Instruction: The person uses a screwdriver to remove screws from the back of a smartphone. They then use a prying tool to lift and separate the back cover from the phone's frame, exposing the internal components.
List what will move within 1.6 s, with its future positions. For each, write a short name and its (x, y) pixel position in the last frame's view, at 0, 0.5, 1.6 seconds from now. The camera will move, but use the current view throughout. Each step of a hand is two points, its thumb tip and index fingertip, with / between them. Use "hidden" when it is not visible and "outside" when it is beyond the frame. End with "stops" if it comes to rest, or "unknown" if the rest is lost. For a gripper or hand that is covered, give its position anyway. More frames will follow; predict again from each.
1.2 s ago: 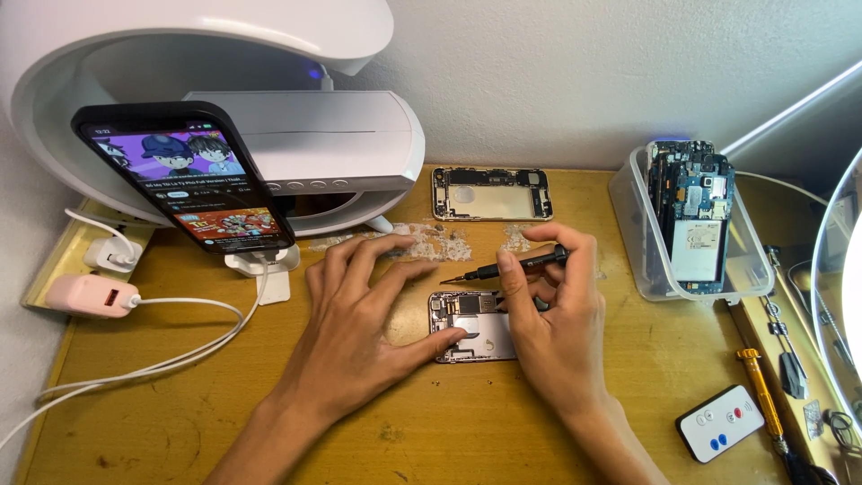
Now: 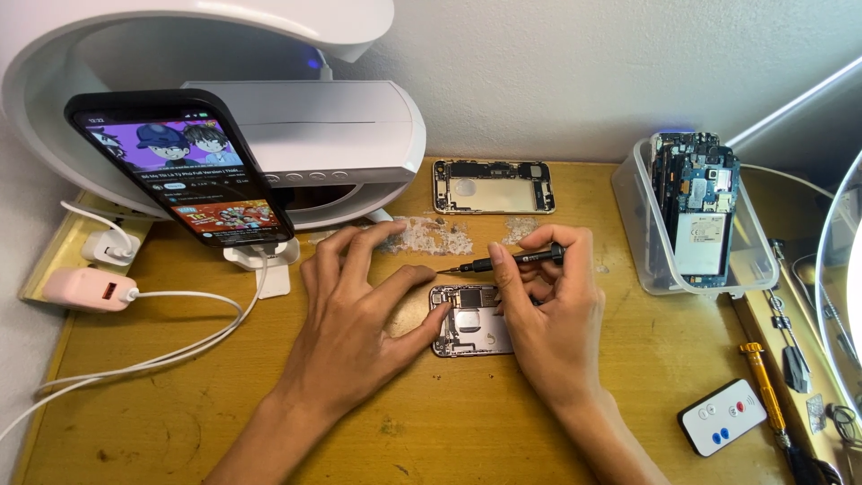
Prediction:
black precision screwdriver: (504, 261) (504, 261) (551, 255)
right hand: (497, 253)/(527, 251) (497, 253)/(527, 251) (557, 234)/(585, 232)

